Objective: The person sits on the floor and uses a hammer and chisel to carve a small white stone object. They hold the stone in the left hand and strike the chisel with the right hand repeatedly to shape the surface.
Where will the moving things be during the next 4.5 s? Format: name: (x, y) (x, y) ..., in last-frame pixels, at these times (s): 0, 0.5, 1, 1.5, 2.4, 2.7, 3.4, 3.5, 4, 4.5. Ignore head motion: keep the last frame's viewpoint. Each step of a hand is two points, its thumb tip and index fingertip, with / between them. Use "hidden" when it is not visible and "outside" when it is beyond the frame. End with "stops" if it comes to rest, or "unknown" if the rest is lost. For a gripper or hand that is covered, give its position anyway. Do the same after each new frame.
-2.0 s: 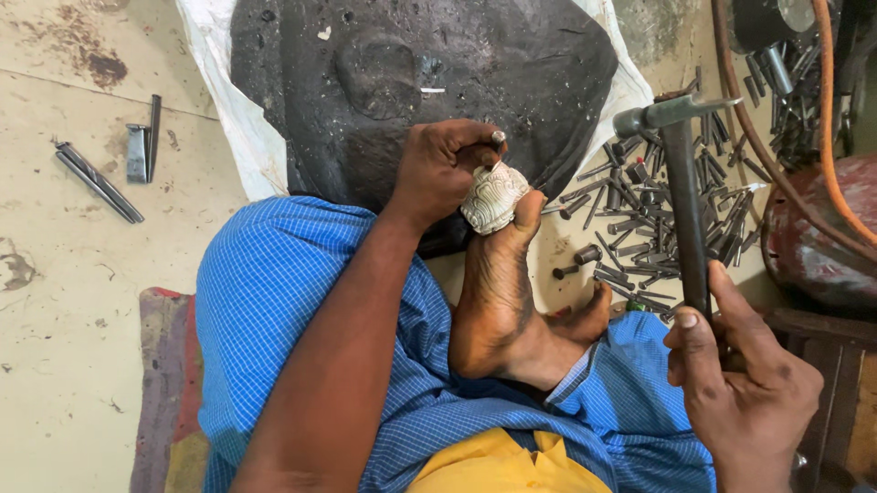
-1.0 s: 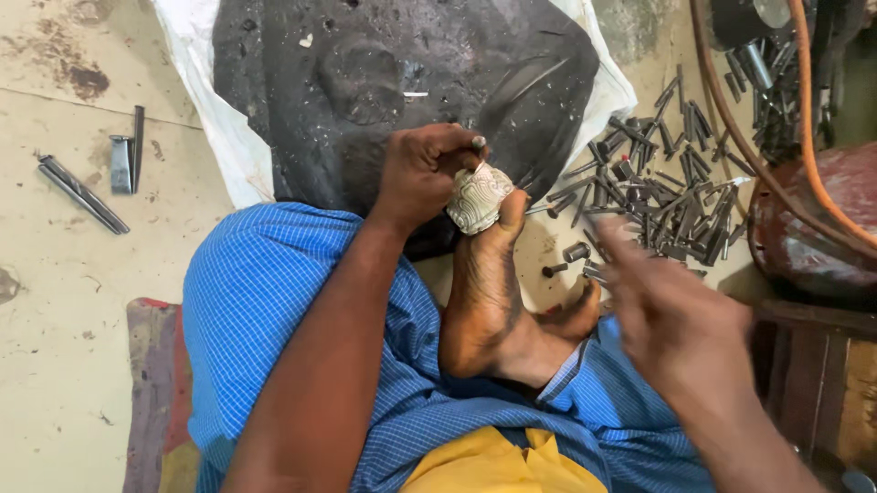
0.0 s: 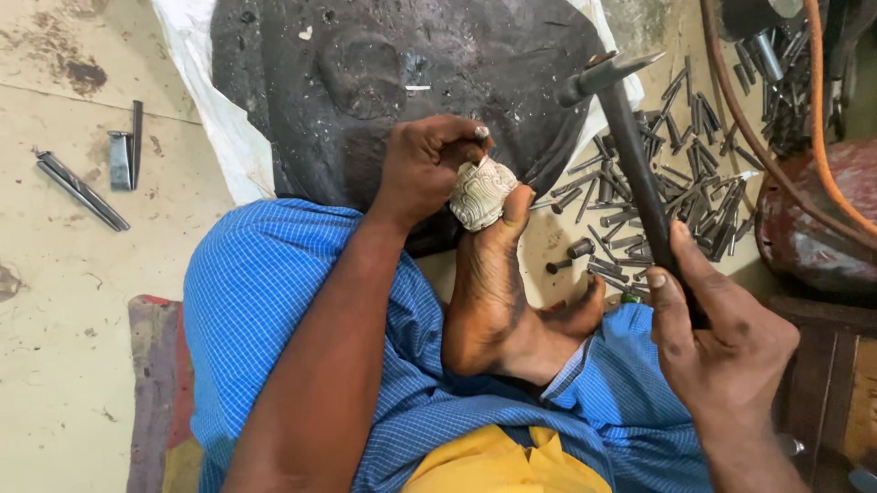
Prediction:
hammer with dark handle: (637, 171) (662, 159) (820, 130) (557, 187) (641, 198) (668, 220) (668, 215) (665, 212) (674, 191) (661, 176)
small metal chisel: (478, 141) (479, 138) (477, 141) (475, 148) (444, 76) (450, 92) (463, 131) (475, 140) (483, 146) (486, 143)
left hand: (477, 148)/(485, 137) (482, 144)/(487, 136) (477, 146)/(486, 134) (474, 149)/(484, 137) (456, 83)/(455, 73) (462, 91)/(460, 96) (468, 142)/(473, 129) (476, 156)/(481, 139) (484, 150)/(490, 138) (490, 147)/(496, 140)
right hand: (659, 273)/(682, 222) (679, 269)/(705, 220) (729, 263)/(764, 211) (603, 274)/(605, 224) (658, 297)/(678, 254) (676, 313)/(698, 275) (673, 309)/(696, 271) (673, 305)/(696, 268) (682, 301)/(705, 260) (686, 294)/(709, 246)

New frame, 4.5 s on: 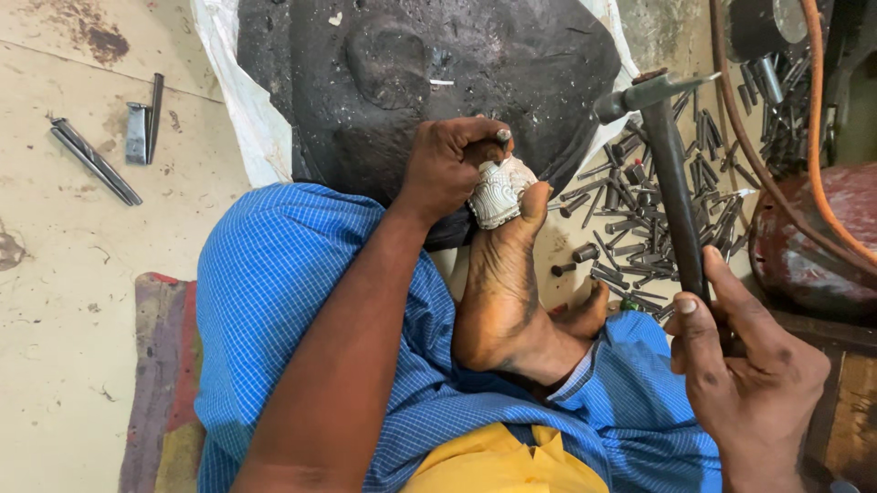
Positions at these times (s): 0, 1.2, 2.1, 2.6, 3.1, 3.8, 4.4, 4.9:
hammer with dark handle: (673, 185) (566, 196) (670, 173) (580, 183) (575, 191) (677, 237) (677, 246) (665, 239)
small metal chisel: (500, 142) (497, 146) (496, 143) (495, 143) (497, 147) (456, 81) (454, 89) (487, 144)
left hand: (503, 147)/(510, 140) (495, 155)/(502, 146) (496, 147)/(505, 140) (495, 148)/(503, 138) (493, 149)/(507, 137) (465, 84)/(464, 81) (468, 87)/(473, 95) (495, 150)/(498, 138)
right hand: (692, 301)/(716, 256) (618, 298)/(620, 246) (685, 287)/(713, 241) (629, 269)/(636, 227) (621, 281)/(631, 235) (673, 332)/(701, 297) (668, 340)/(694, 306) (664, 336)/(689, 300)

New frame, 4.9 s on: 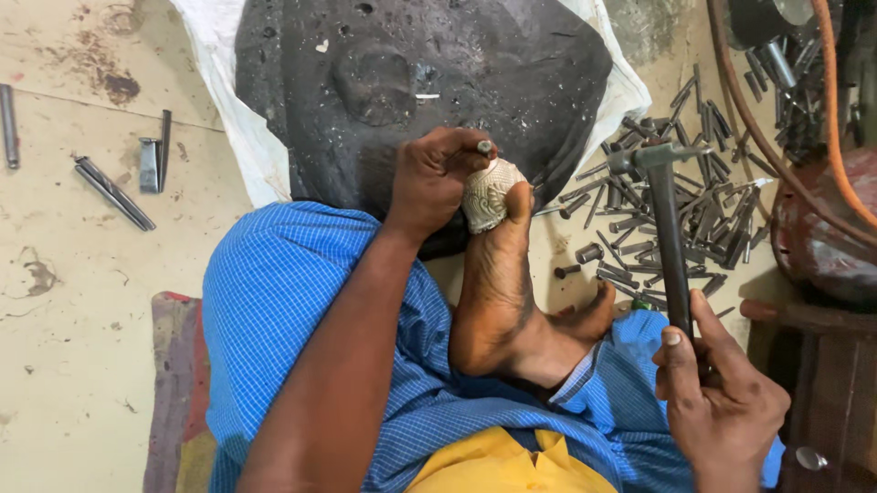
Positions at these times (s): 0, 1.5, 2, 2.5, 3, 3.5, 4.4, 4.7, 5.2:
hammer with dark handle: (669, 236) (739, 144) (747, 151) (562, 195) (591, 184) (645, 200) (740, 154) (641, 166) (686, 156)
right hand: (674, 335)/(698, 297) (723, 298)/(766, 245) (717, 305)/(752, 260) (625, 284)/(635, 239) (618, 292)/(627, 243) (655, 309)/(683, 264) (695, 290)/(726, 239) (658, 269)/(678, 225) (701, 276)/(728, 225)

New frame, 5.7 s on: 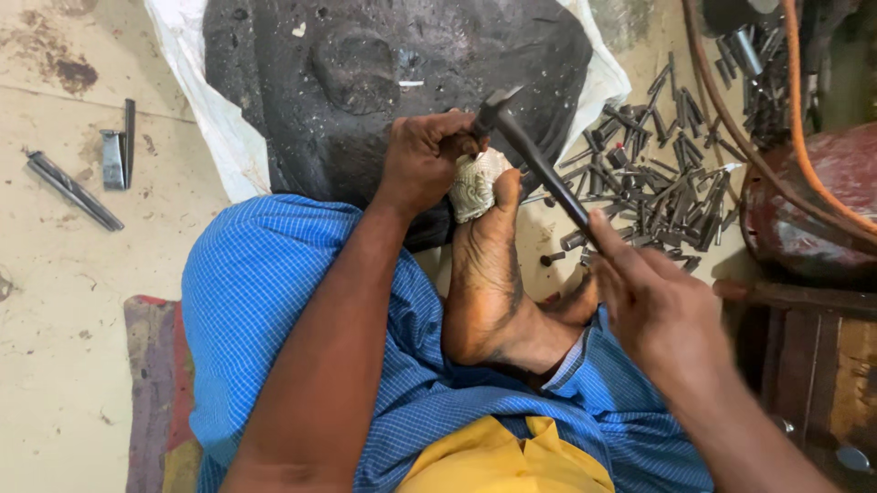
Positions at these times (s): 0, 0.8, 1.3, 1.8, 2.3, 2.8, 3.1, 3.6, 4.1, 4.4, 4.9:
hammer with dark handle: (551, 181) (554, 175) (580, 165) (619, 158) (729, 137) (569, 167) (576, 173) (644, 203) (610, 200) (613, 210) (620, 215)
small metal chisel: (476, 141) (479, 140) (482, 140) (476, 135) (476, 140) (474, 141) (471, 132) (474, 129) (431, 102) (412, 108) (412, 91)
left hand: (472, 138)/(485, 137) (475, 140)/(485, 136) (485, 144)/(490, 132) (476, 138)/(484, 132) (482, 140)/(487, 138) (473, 145)/(483, 136) (478, 137)/(483, 130) (473, 133)/(480, 126) (445, 106)/(437, 100) (430, 108)/(426, 104) (417, 105)/(421, 90)
right hand: (625, 262)/(627, 217) (601, 269)/(608, 218) (622, 261)/(636, 212) (646, 254)/(668, 210) (707, 277)/(743, 226) (619, 253)/(629, 206) (620, 253)/(631, 214) (645, 292)/(664, 256) (617, 292)/(637, 254) (618, 299)/(637, 260) (627, 311)/(645, 271)

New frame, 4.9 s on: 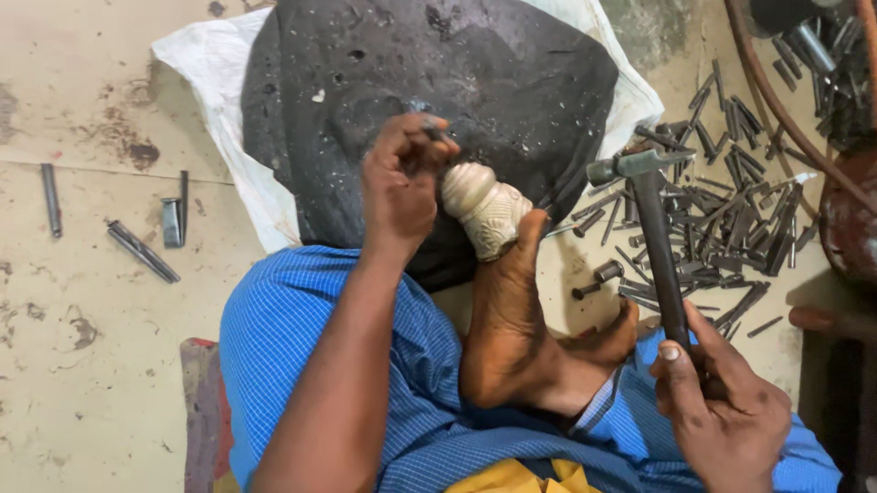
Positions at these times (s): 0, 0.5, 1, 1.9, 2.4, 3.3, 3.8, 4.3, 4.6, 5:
hammer with dark handle: (658, 244) (662, 225) (667, 215) (668, 210) (719, 164) (575, 198) (632, 182) (650, 185) (684, 172) (855, 205)
small metal chisel: (430, 134) (500, 172) (511, 168) (507, 169) (504, 170) (502, 174) (505, 172) (504, 163) (502, 170) (503, 171)
left hand: (436, 146)/(439, 133) (504, 181)/(507, 168) (515, 173)/(520, 162) (512, 175)/(518, 168) (515, 172)/(518, 166) (505, 176)/(514, 167) stops
right hand: (670, 348)/(689, 304) (678, 339)/(704, 280) (684, 334)/(710, 279) (686, 331)/(711, 273) (733, 309)/(766, 246) (636, 297)/(636, 237) (652, 287)/(662, 239) (690, 308)/(710, 252) (710, 304)/(736, 245) (754, 280)/(775, 212)

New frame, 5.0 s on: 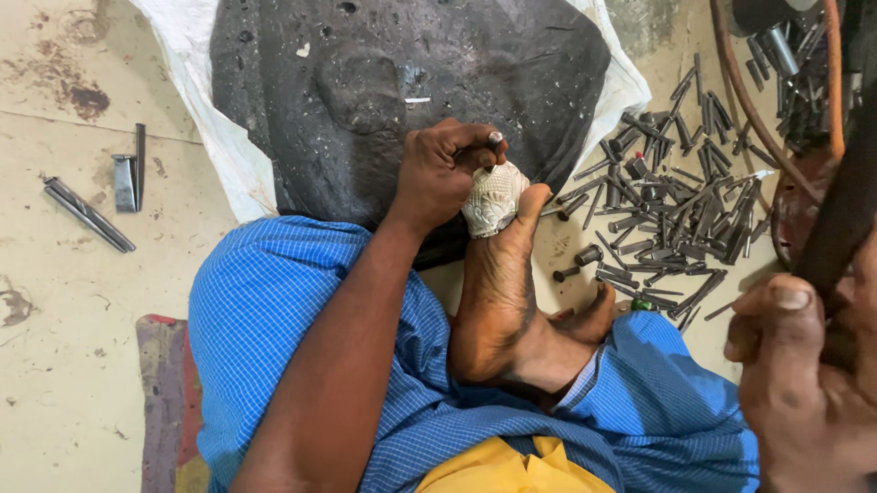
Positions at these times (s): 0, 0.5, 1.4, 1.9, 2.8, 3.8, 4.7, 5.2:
hammer with dark handle: (843, 199) (570, 185) (604, 186) (639, 174) (568, 183) (645, 169) (570, 193) (647, 183)
small metal chisel: (492, 149) (491, 150) (495, 152) (487, 145) (487, 150) (491, 146) (492, 153) (483, 118)
left hand: (498, 151)/(501, 140) (488, 154)/(498, 143) (501, 151)/(503, 144) (489, 147)/(498, 139) (485, 150)/(497, 142) (489, 147)/(499, 142) (490, 154)/(504, 146) (484, 135)/(491, 128)
right hand: (742, 267)/(767, 202) (642, 278)/(646, 215) (644, 279)/(659, 234) (665, 285)/(689, 236) (627, 275)/(629, 216) (677, 282)/(700, 231) (632, 281)/(639, 229) (660, 280)/(681, 239)

